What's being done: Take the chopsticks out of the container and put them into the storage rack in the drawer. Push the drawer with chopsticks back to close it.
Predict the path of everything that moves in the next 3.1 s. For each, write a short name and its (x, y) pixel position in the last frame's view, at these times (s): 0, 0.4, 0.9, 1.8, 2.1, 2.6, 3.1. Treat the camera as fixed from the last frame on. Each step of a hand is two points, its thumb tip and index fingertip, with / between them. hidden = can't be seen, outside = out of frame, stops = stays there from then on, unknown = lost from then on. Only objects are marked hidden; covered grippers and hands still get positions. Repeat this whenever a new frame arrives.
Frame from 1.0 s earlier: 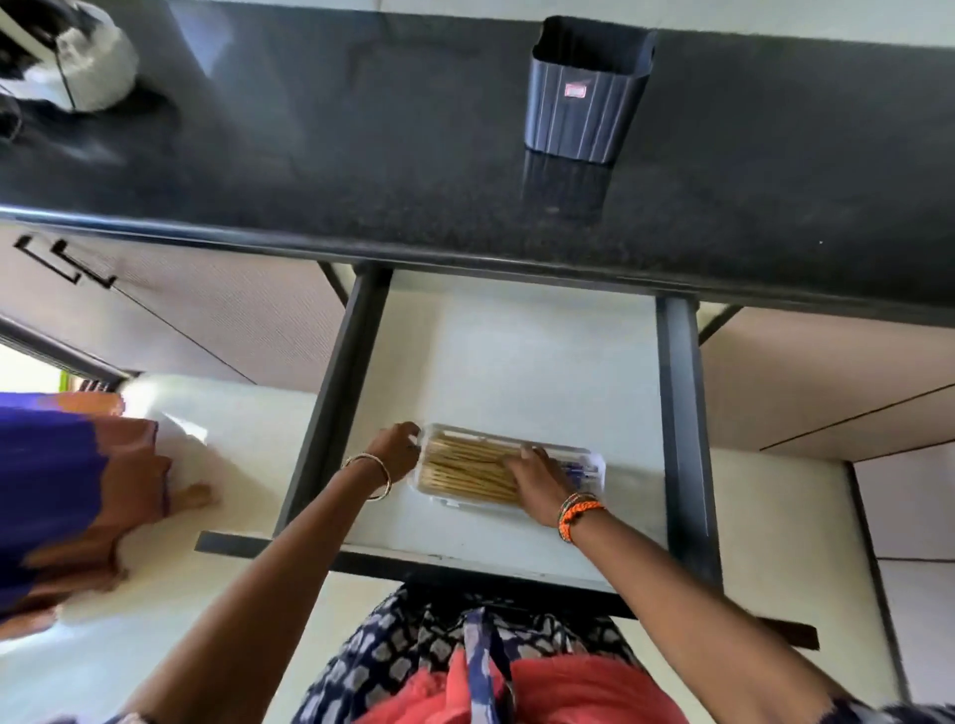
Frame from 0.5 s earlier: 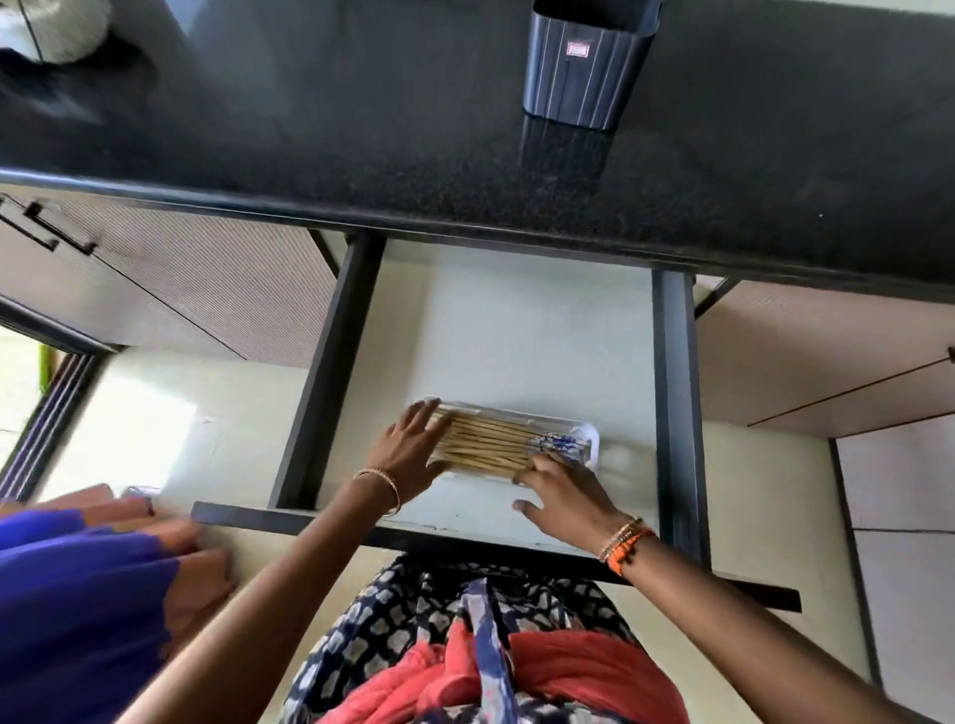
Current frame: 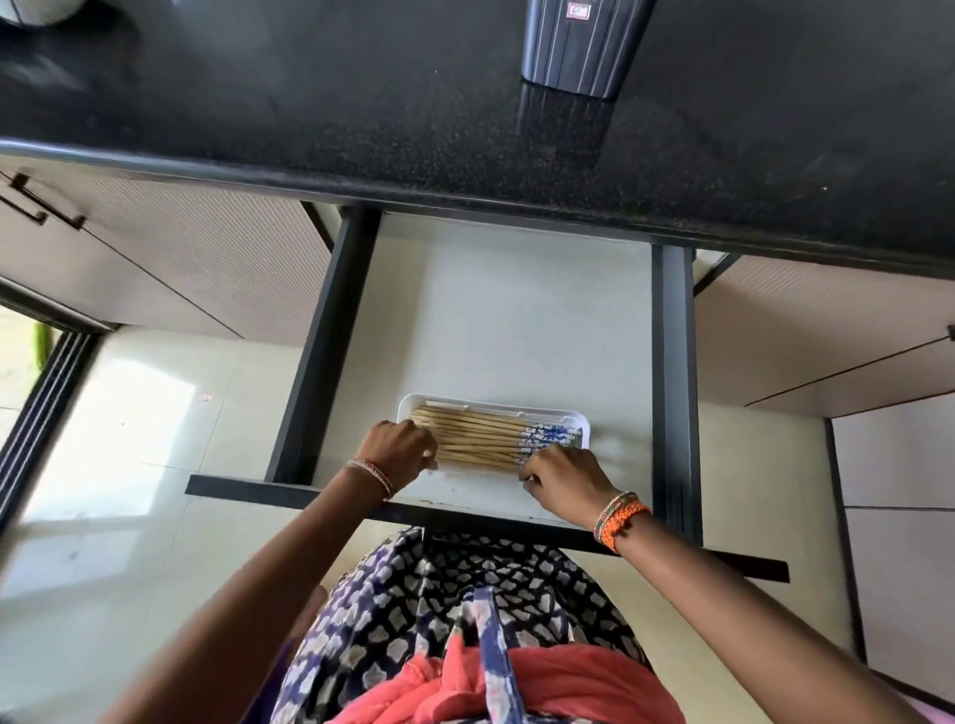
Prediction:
kitchen drawer with black rails and handle: (495, 376) (495, 376) (494, 393) (512, 288) (512, 261) stops
bunch of wooden chopsticks with blue ends: (492, 439) (489, 452) (475, 469) (475, 469) hidden hidden hidden
white plastic storage tray: (494, 437) (490, 450) (478, 468) (478, 468) hidden hidden hidden
left hand: (434, 457)/(428, 453) (428, 455)/(435, 461) (427, 521)/(444, 503) (465, 279)/(485, 209) (465, 231)/(480, 179) (459, 209)/(479, 177) (577, 24)/outside
right hand: (526, 474)/(522, 474) (514, 481)/(521, 486) (536, 542)/(510, 536) (538, 297)/(555, 203) (563, 244)/(562, 199) (563, 211)/(555, 192) (627, 6)/outside

